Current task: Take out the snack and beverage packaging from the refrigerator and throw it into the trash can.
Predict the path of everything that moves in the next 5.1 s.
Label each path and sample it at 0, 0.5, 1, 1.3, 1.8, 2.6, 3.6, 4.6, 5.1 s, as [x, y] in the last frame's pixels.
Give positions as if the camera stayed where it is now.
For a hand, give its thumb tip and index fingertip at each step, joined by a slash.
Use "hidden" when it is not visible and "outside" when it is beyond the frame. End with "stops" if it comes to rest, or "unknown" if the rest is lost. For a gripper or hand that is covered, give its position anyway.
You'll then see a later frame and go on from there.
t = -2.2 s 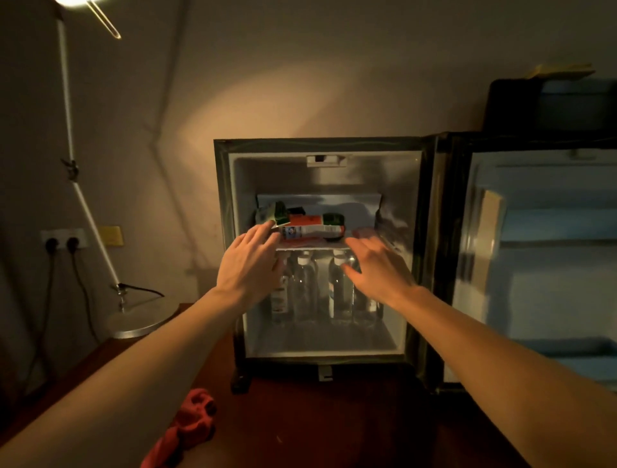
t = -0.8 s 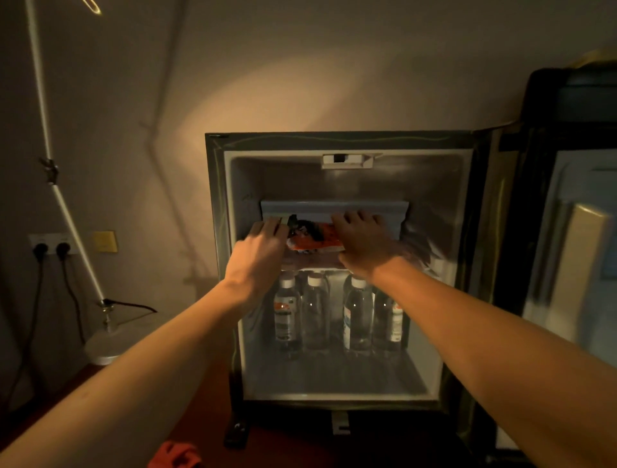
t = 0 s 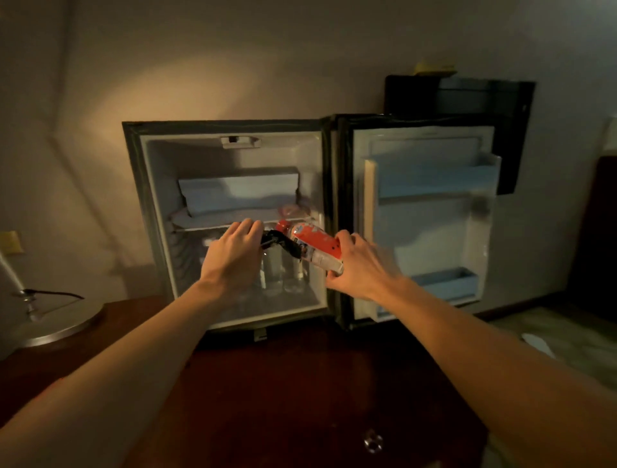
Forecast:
dark green snack wrapper: [277, 240] [404, 295] [576, 369] outside outside outside hidden hidden hidden
red-labelled drink bottle with red cap: [316, 244] [454, 300] outside outside outside outside hidden hidden hidden
left hand: [260, 247]/[257, 238] [383, 299]/[383, 288] [554, 363]/[556, 350] outside outside outside outside/[593, 401] [253, 278]/[244, 265] [214, 253]/[207, 230]
right hand: [324, 272]/[337, 238] [457, 327]/[471, 295] outside outside outside outside [604, 427]/[605, 398] [278, 250]/[276, 226] [236, 235]/[235, 209]

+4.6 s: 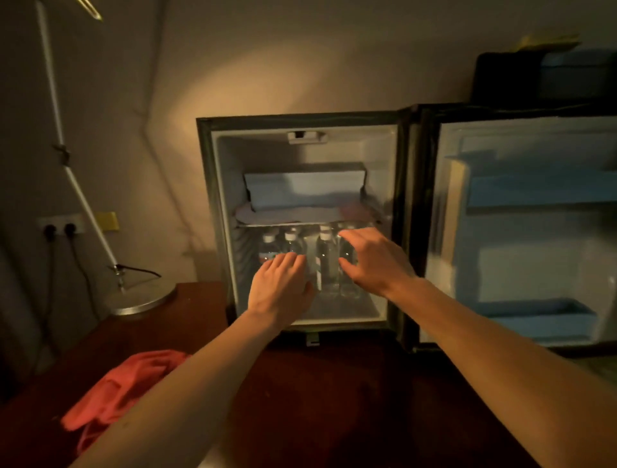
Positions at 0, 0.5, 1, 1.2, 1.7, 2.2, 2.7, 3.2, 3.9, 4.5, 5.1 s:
flat pink snack wrapper: [307, 214] [307, 214] [306, 218] [321, 227] [419, 306] outside outside outside outside outside outside
left hand: [310, 285]/[302, 269] [273, 252]/[269, 228] [272, 262]/[267, 246] [281, 268]/[275, 255] [399, 349]/[395, 321] outside outside outside outside outside outside
right hand: [339, 259]/[339, 231] [296, 235]/[297, 208] [311, 222]/[304, 219] [325, 240]/[320, 238] [468, 331]/[447, 303] outside outside outside outside outside outside

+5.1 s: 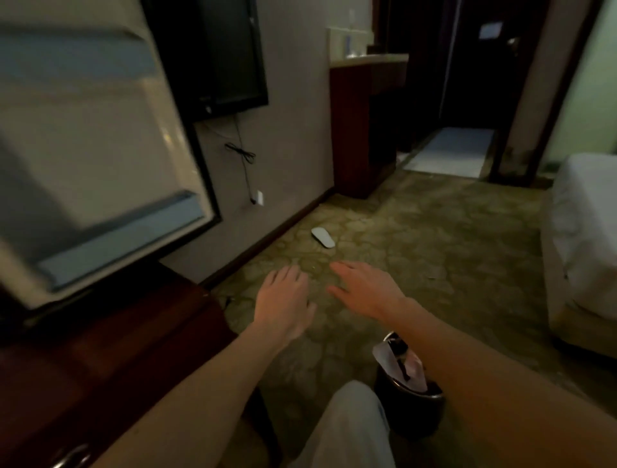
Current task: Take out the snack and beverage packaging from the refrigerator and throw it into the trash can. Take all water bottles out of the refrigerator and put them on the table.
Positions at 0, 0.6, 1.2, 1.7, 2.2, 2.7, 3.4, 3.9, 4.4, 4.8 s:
left hand: [317, 295]/[309, 273] outside outside outside outside outside outside unknown
right hand: [327, 283]/[329, 259] [11, 308]/[19, 261] outside outside outside outside outside outside unknown

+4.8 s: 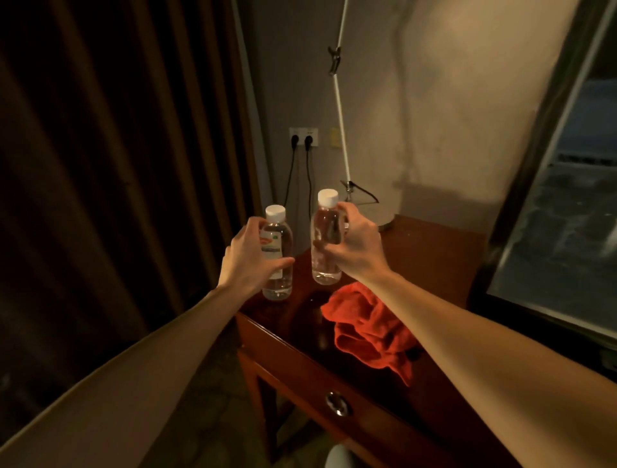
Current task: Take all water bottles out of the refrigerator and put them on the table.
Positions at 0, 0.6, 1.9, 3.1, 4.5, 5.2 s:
water bottle with orange and white label: [277, 253] [263, 263] hidden hidden [266, 264] [266, 264]
clear water bottle with white cap: [327, 237] [294, 255] [288, 261] stops
water bottle with blue and white label: outside outside outside outside [332, 228] [325, 232]
water bottle with red and white label: outside outside outside outside [361, 228] [355, 226]
left hand: [297, 260]/[268, 224] [281, 270]/[254, 238] outside/[614, 280] outside [347, 239]/[326, 231] [355, 253]/[324, 244]
right hand: [316, 240]/[330, 211] [282, 262]/[293, 226] outside outside [351, 246]/[360, 226] [369, 258]/[380, 236]

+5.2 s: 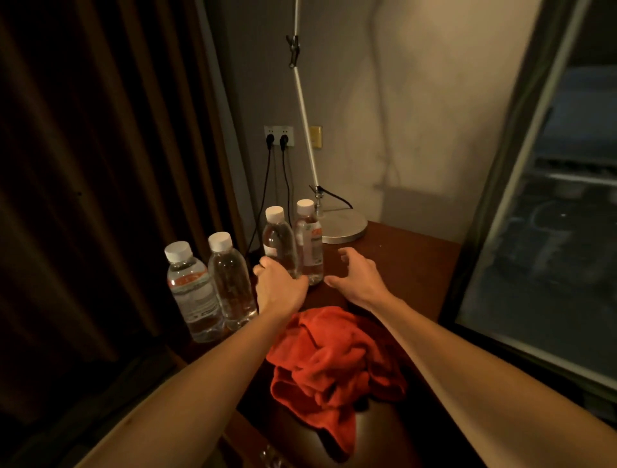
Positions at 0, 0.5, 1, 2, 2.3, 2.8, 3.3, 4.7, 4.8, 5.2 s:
water bottle with blue and white label: outside outside outside outside outside [425, 257] [289, 260] [287, 266] stops
water bottle with blue and white label: hidden outside outside outside outside [496, 281] [355, 255] [320, 259] stops
left hand: [306, 274]/[272, 264] [472, 334]/[449, 302] outside outside outside [455, 299]/[416, 275] [312, 283]/[284, 270] [318, 292]/[297, 276] [349, 296]/[329, 272] [523, 350]/[504, 310]
right hand: [323, 280]/[339, 252] [509, 341]/[503, 301] outside outside outside [449, 315]/[491, 274] [333, 282]/[360, 256] [361, 302]/[375, 272] [394, 307]/[402, 279] [565, 355]/[573, 320]

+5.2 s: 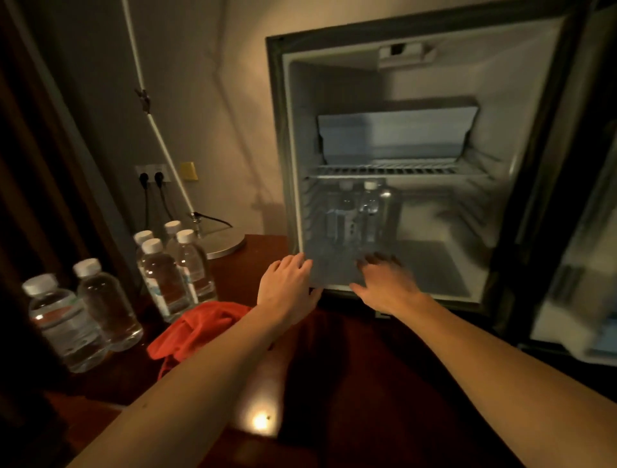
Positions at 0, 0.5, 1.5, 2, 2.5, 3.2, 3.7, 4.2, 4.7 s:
water bottle with blue and white label: [346, 214] [346, 214] [348, 218] [328, 227] [229, 244] [228, 263] stops
clear water bottle with white cap: [370, 215] [370, 215] [374, 219] [365, 229] [273, 245] [251, 262] [252, 264] stops
left hand: [323, 283]/[314, 264] [364, 258]/[349, 235] [363, 233]/[340, 222] [349, 246]/[324, 237] [251, 257]/[224, 250] [237, 278]/[222, 270] [242, 279]/[229, 281] [244, 281]/[228, 272] [244, 281]/[228, 278]
right hand: [349, 280]/[355, 260] [383, 264]/[392, 244] [360, 234]/[378, 225] [346, 249]/[369, 227] [258, 268]/[280, 246] [239, 274]/[260, 258] [242, 282]/[261, 262] stops

